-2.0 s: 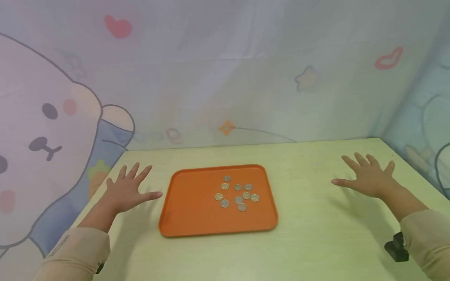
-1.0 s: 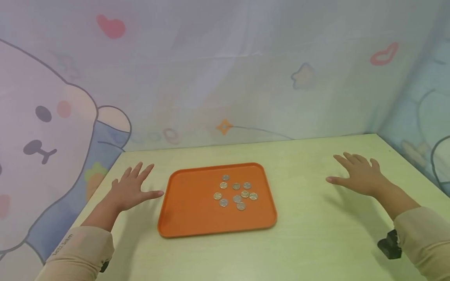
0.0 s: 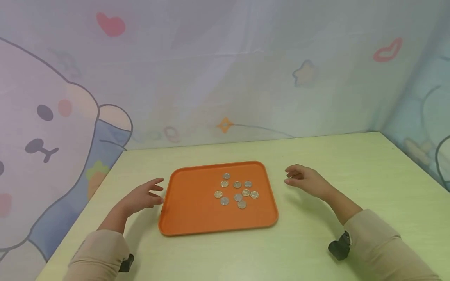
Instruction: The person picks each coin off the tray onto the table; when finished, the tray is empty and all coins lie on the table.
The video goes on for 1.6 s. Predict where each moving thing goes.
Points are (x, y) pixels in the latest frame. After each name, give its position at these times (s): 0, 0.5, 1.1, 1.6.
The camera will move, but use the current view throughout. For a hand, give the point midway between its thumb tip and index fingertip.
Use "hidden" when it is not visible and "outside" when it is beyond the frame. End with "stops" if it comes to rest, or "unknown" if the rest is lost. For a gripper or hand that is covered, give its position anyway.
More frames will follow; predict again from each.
right hand: (280, 174) (264, 182) (255, 186) (251, 189)

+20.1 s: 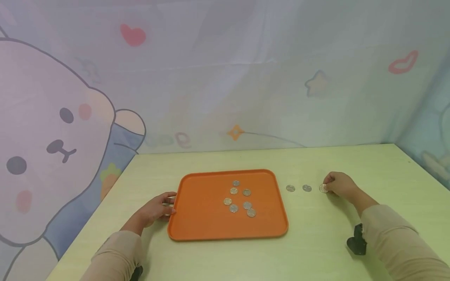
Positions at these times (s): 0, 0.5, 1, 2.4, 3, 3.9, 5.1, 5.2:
silver coin: (251, 212) (251, 212) (251, 212) (251, 212) (251, 212) (251, 212) (260, 202) (263, 201)
right hand: (316, 184) (318, 186) (315, 181) (262, 190) (251, 203) (249, 208) (258, 197) (260, 196)

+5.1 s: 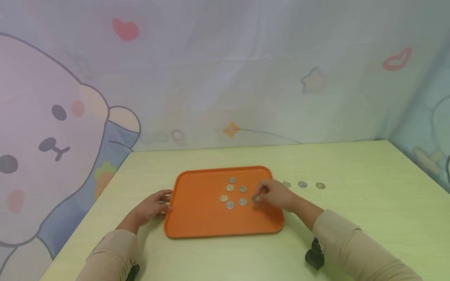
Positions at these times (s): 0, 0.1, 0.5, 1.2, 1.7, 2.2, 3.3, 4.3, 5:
silver coin: (256, 199) (259, 198) (270, 191) (304, 180) (323, 179) (333, 183) (337, 186) (337, 186) hidden
right hand: (254, 194) (256, 193) (266, 187) (298, 176) (316, 175) (325, 178) (330, 182) (322, 172) (295, 168)

